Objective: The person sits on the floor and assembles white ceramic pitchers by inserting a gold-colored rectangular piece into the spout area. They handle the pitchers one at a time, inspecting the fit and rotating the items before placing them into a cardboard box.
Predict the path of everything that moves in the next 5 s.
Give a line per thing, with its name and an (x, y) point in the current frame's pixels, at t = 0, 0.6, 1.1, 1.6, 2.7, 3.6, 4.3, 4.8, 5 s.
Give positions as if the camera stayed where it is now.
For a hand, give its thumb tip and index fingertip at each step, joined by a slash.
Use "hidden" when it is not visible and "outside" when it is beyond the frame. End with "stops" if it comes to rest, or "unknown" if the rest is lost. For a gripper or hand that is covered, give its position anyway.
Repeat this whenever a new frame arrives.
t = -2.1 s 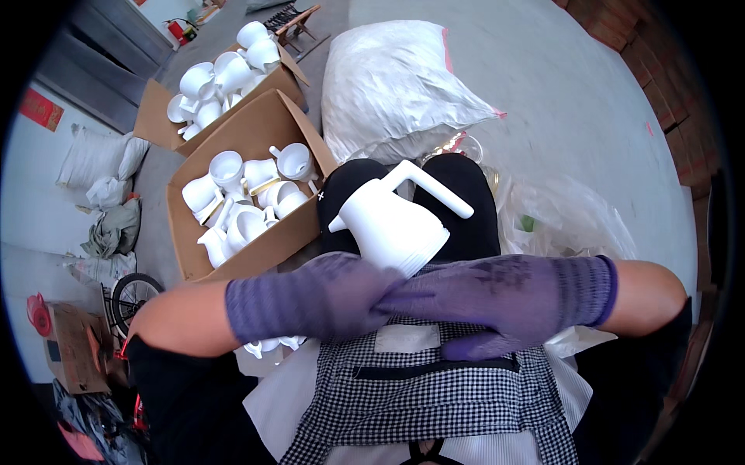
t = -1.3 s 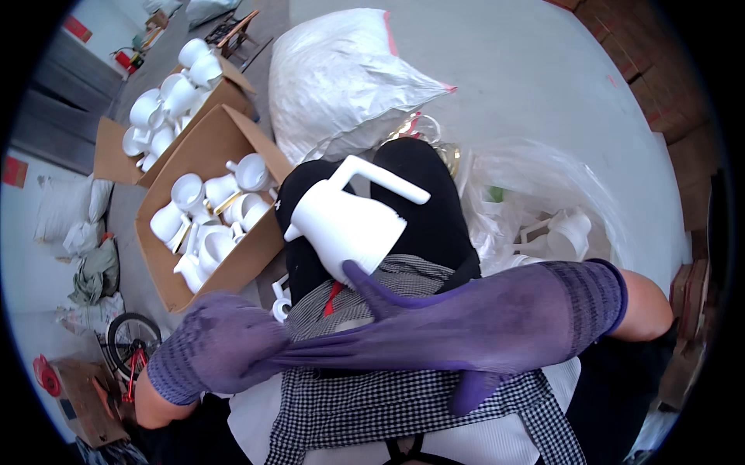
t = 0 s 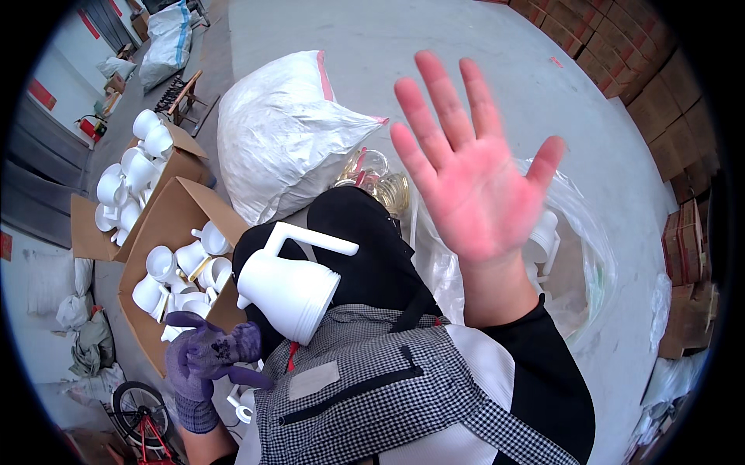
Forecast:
purple work glove: (221, 349) (233, 345) (241, 346) (249, 331) (262, 296) (420, 165) (400, 219) (380, 209) (379, 203)
left hand: (210, 349)/(202, 332) (215, 345)/(206, 327) (228, 347)/(222, 329) (237, 333)/(237, 315) (257, 295)/(245, 271) (356, 214)/(354, 186) (393, 226)/(383, 220) (373, 209)/(353, 205) (366, 204)/(346, 203)

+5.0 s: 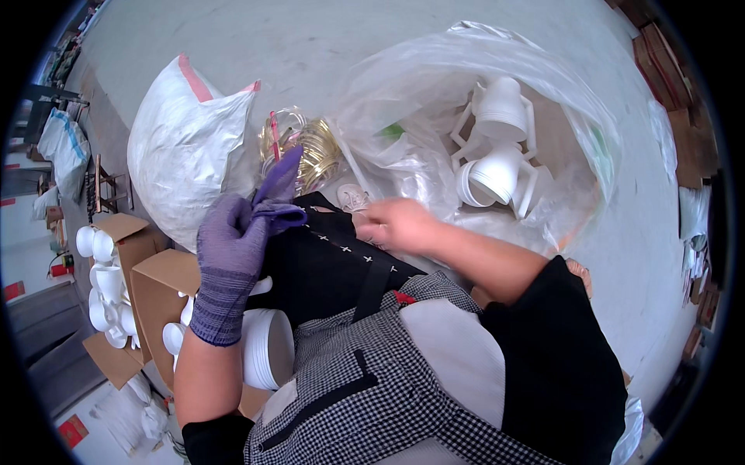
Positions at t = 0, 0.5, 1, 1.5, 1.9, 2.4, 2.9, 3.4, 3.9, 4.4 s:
purple work glove: (277, 200) (304, 208) (305, 221) (302, 204) (304, 203) (287, 121) (264, 162) (241, 167) (223, 127) (261, 143)
white pitcher: (491, 179) (538, 148) (512, 154) (492, 187) stops
left hand: (263, 213)/(242, 226) (283, 222)/(264, 229) (288, 221)/(277, 223) (302, 215)/(284, 218) (309, 218)/(307, 205) (309, 192)/(301, 196) (303, 178)/(305, 177) (287, 199)/(275, 196) (296, 175)/(294, 182) (264, 168)/(257, 154)
right hand: (361, 233)/(369, 226) (556, 147)/(553, 132) (519, 128)/(523, 108) (328, 252)/(313, 229) (326, 243)/(317, 223) (315, 100)/(318, 114) (278, 111)/(250, 157) (261, 165)/(253, 158) (191, 121)/(174, 111) (237, 176)/(232, 162)

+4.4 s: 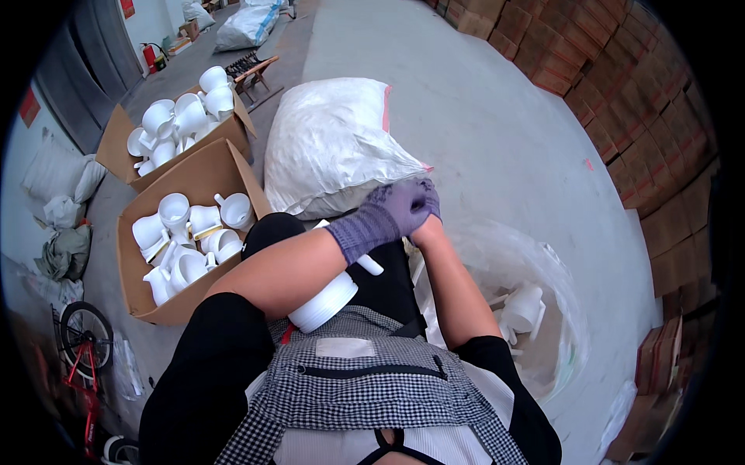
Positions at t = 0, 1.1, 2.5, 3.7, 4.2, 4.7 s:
purple work glove: (428, 200) (415, 190) (428, 185) (401, 196) (414, 196) (418, 179)
left hand: (428, 212)/(423, 202) (426, 226)/(422, 213) (420, 240)/(416, 234) (395, 207)/(394, 205) (410, 203)/(419, 205) (409, 207)/(406, 199)
right hand: (391, 197)/(393, 187) (398, 191)/(398, 166) (437, 153)/(416, 148) (404, 165)/(378, 158) (410, 158)/(388, 155) (428, 150)/(413, 145)

